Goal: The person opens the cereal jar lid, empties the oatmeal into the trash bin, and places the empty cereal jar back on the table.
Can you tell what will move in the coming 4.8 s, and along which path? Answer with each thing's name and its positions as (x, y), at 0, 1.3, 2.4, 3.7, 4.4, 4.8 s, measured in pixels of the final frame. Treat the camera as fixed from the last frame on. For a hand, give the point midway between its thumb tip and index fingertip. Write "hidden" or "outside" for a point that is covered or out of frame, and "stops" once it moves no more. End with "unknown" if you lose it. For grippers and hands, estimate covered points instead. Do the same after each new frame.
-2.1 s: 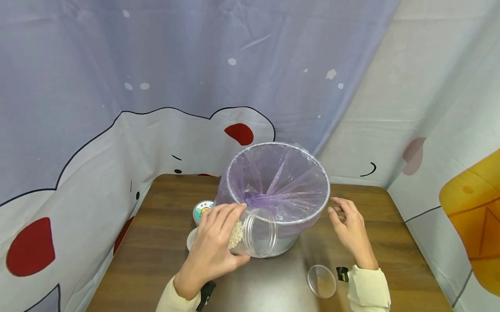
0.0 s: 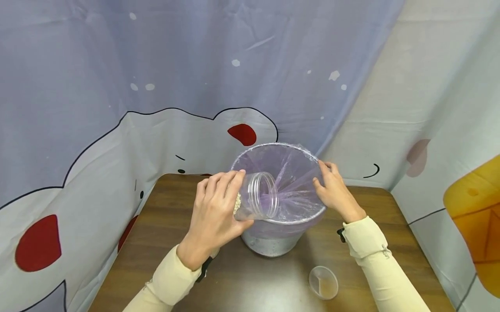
clear plastic cereal jar: (252, 196) (251, 182) (247, 182) (247, 180) (251, 180) (251, 181)
left hand: (247, 195) (248, 179) (244, 175) (244, 173) (248, 175) (249, 174)

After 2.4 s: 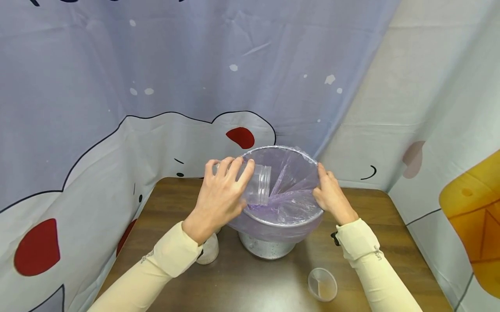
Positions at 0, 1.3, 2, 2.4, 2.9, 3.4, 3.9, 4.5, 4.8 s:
left hand: (243, 176) (243, 174) (247, 176) (248, 176) (248, 177) (250, 179) (250, 180) (254, 179) (258, 181)

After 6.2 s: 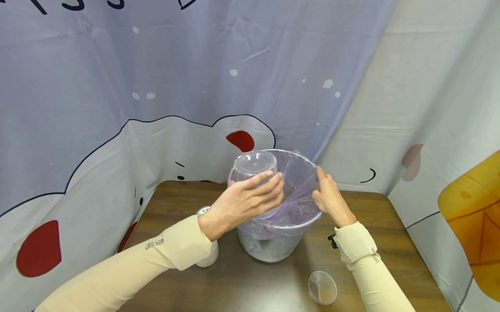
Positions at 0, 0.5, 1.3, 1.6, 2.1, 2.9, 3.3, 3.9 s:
clear plastic cereal jar: (256, 184) (253, 181) (249, 177) (247, 176) (245, 178) (251, 185) (256, 181) (249, 179)

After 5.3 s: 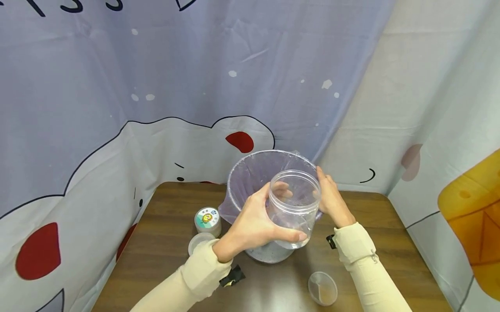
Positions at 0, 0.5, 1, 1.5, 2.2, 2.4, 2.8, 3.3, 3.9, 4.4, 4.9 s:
clear plastic cereal jar: (292, 209) (310, 220) (313, 226) (311, 235) (312, 246) (311, 251) (312, 257) (310, 262) (304, 267) (301, 269) (299, 271)
left hand: (294, 210) (307, 222) (310, 228) (309, 236) (310, 250) (310, 253) (309, 258) (307, 262) (302, 267) (298, 270) (296, 271)

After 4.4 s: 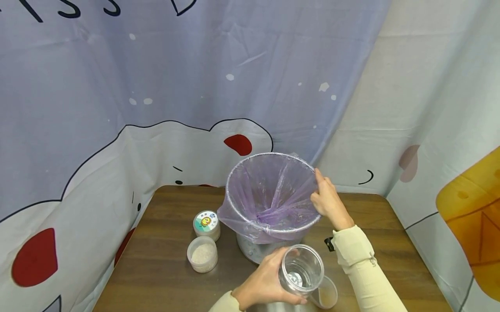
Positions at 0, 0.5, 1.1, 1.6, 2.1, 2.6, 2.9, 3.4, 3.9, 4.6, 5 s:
clear plastic cereal jar: (301, 272) (298, 274) (299, 277) (299, 278) (299, 279) (297, 281) stops
left hand: (298, 272) (296, 274) (297, 275) (297, 276) (295, 278) (293, 280) stops

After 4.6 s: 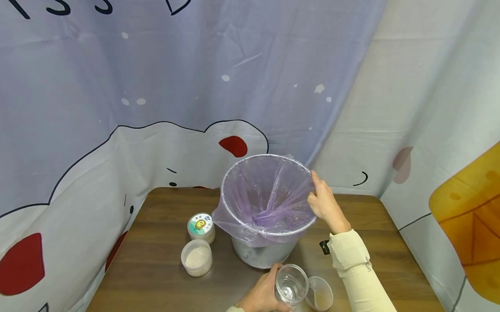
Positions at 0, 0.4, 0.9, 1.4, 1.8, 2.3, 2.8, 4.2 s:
left hand: (285, 285) (285, 285) (286, 284) (285, 282) (275, 282) (258, 273) (219, 258) (195, 258)
right hand: (309, 180) (307, 180) (306, 174) (314, 175) (314, 190) (311, 211) (305, 231) (266, 268)

